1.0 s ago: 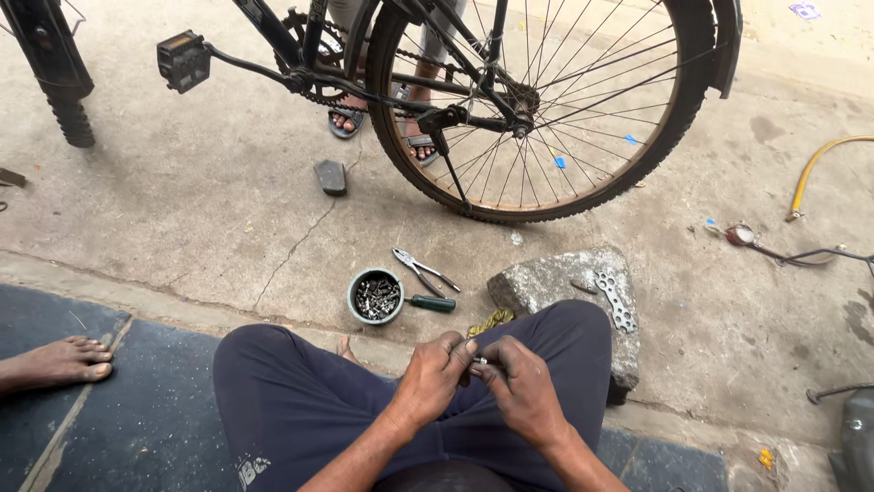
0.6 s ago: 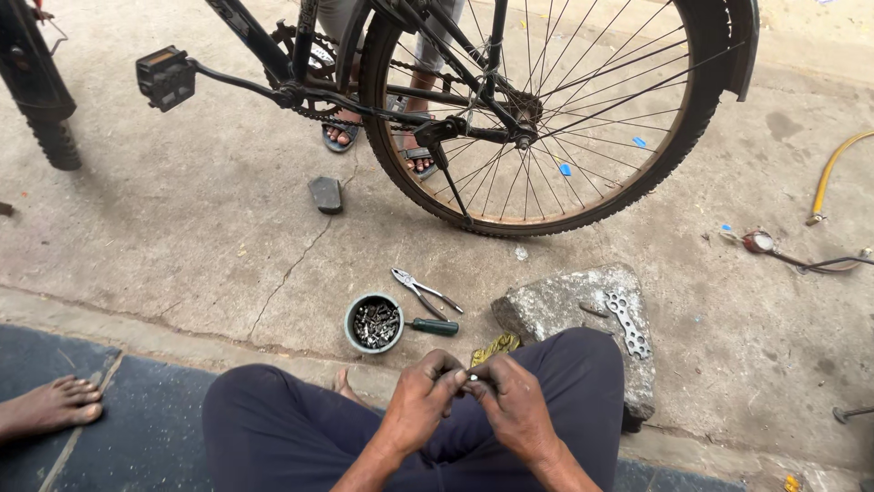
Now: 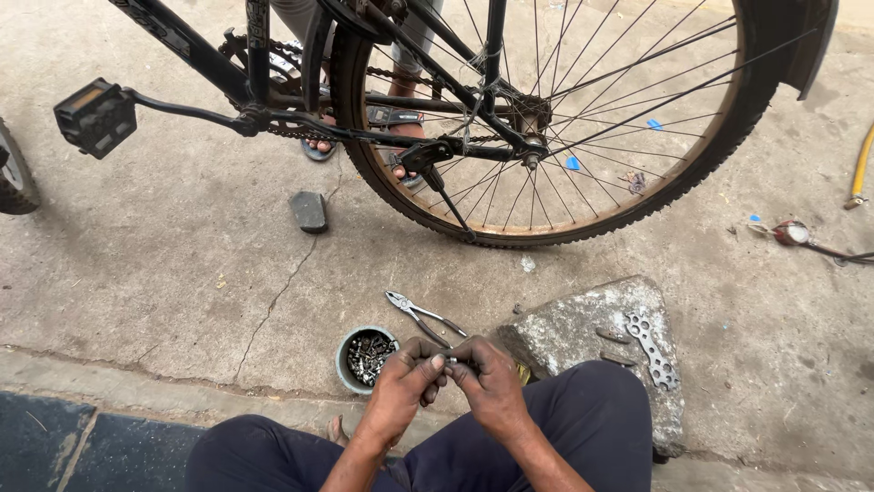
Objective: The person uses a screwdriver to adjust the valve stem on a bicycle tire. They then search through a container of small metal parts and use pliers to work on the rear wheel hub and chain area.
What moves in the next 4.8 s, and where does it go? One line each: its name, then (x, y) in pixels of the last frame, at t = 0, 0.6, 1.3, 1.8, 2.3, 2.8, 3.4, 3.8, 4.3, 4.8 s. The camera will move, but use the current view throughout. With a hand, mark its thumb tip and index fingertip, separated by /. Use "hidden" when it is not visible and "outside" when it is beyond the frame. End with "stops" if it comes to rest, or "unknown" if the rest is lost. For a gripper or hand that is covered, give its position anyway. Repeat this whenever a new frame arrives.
small silver open-ended wrench: hidden (455, 396) (465, 387) hidden hidden hidden hidden hidden (452, 390) (402, 258)
small silver nut: (452, 361) (445, 349) (457, 337) (457, 334) (471, 324) hidden hidden hidden hidden hidden
left hand: (440, 355)/(445, 361) (441, 328)/(435, 348) (451, 317)/(442, 337) (450, 312)/(442, 334) (419, 281)/(418, 293) (441, 146)/(433, 141) (438, 150)/(435, 152) (438, 145)/(437, 143) (436, 152)/(434, 153) (438, 179)/(429, 149)
right hand: (446, 366)/(451, 360) (448, 348)/(445, 345) (461, 337)/(457, 340) (457, 339)/(461, 329) (466, 329)/(470, 323) (453, 333)/(454, 330) (449, 335)/(449, 334) (448, 338)/(448, 336) (452, 342)/(446, 336) (457, 195)/(426, 209)

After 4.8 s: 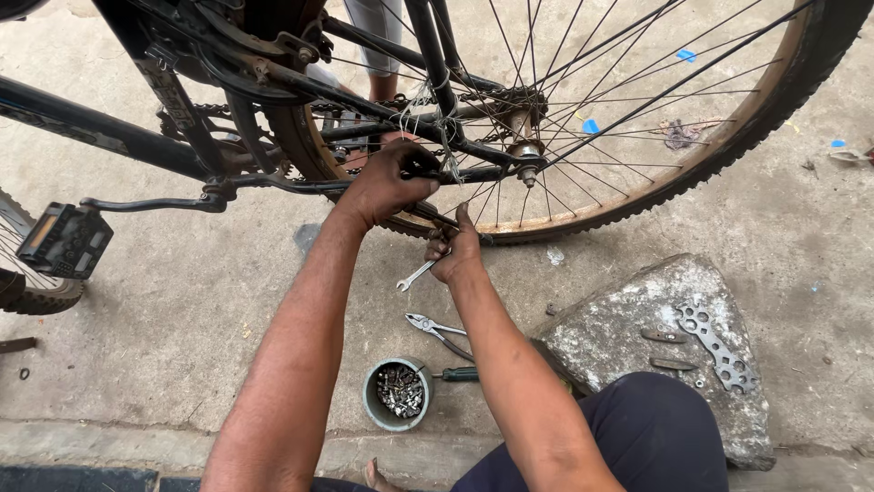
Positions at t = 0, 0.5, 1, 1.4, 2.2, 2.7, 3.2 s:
small silver open-ended wrench: (419, 272) (441, 282) (461, 294) (450, 306) (500, 265) (501, 262) (495, 277)
black bicycle kickstand: (449, 223) (485, 245) (499, 246) (491, 259) (539, 213) (539, 206) (533, 197)
left hand: (435, 185)/(422, 152) (438, 185)/(436, 165) (454, 183)/(449, 170) (454, 189)/(449, 172) (427, 183)/(436, 165) (432, 185)/(435, 166) (442, 172)/(441, 155)
right hand: (465, 193)/(434, 215) (483, 224)/(476, 229) (499, 231)/(492, 241) (491, 238)/(482, 252) (534, 201)/(528, 218) (532, 195)/(525, 210) (541, 227)/(518, 216)

